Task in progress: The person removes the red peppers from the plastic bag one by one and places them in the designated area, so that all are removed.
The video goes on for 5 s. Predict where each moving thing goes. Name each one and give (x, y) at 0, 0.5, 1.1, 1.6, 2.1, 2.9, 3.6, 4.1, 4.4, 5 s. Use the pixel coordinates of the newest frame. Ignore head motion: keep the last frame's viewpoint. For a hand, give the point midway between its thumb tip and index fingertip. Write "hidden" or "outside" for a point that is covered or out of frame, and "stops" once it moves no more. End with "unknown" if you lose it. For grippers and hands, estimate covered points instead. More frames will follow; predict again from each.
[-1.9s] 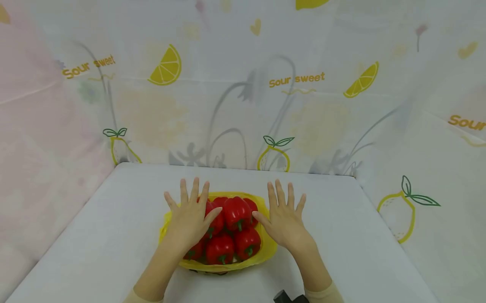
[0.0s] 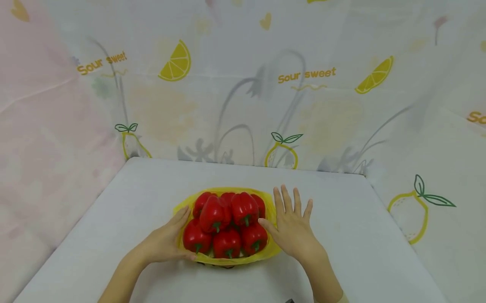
red bell pepper: (245, 208) (245, 208) (245, 208) (245, 208) (245, 208) (243, 207) (243, 207) (245, 209) (250, 210) (275, 209)

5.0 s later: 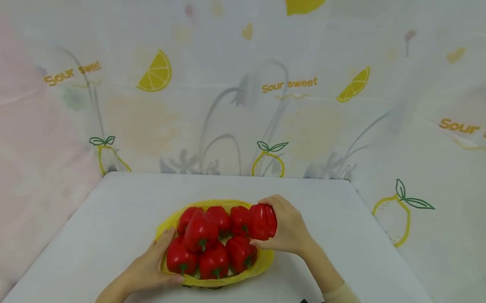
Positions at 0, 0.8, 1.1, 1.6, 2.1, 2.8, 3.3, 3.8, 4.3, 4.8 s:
red bell pepper: (264, 221) (309, 203) (315, 201) (318, 204) (321, 205) stops
right hand: (252, 222) (300, 205) (307, 204) (310, 205) (312, 204) (311, 204) (312, 201) (308, 195) (300, 196) (280, 198)

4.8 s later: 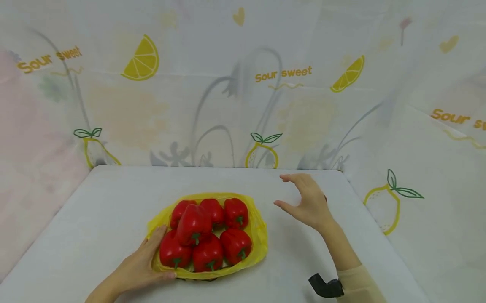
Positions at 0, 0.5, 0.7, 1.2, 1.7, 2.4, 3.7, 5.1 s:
red bell pepper: (194, 225) (194, 225) (194, 225) (194, 225) (194, 225) (193, 223) (226, 208) (293, 196)
right hand: (275, 191) (246, 202) (237, 205) (214, 214) (190, 223) (179, 220) (217, 208) (287, 193)

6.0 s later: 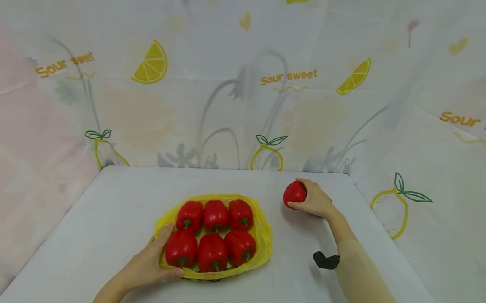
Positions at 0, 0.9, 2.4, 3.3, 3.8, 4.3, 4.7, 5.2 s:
right hand: (289, 192) (289, 198) (266, 199) (239, 226) (227, 241) (224, 250) (224, 252) (228, 248)

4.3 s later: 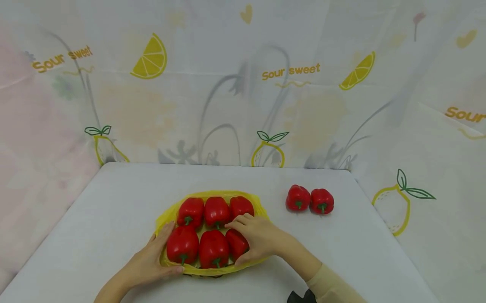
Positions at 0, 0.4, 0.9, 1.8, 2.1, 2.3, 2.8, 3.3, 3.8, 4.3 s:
red bell pepper: (239, 243) (239, 243) (241, 241) (259, 222) (267, 215) (272, 209) (280, 199) (278, 191) (274, 194) (275, 196)
right hand: (225, 248) (225, 249) (229, 245) (249, 225) (257, 217) (263, 211) (271, 201) (270, 193) (266, 196) (265, 195)

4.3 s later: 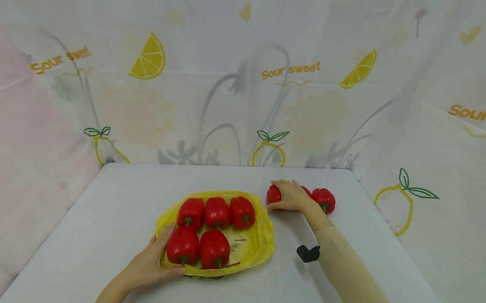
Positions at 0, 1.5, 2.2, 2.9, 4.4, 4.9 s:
red bell pepper: (214, 249) (214, 249) (214, 249) (214, 249) (214, 252) (223, 240)
right hand: (266, 195) (262, 190) (245, 208) (219, 230) (199, 254) (210, 241)

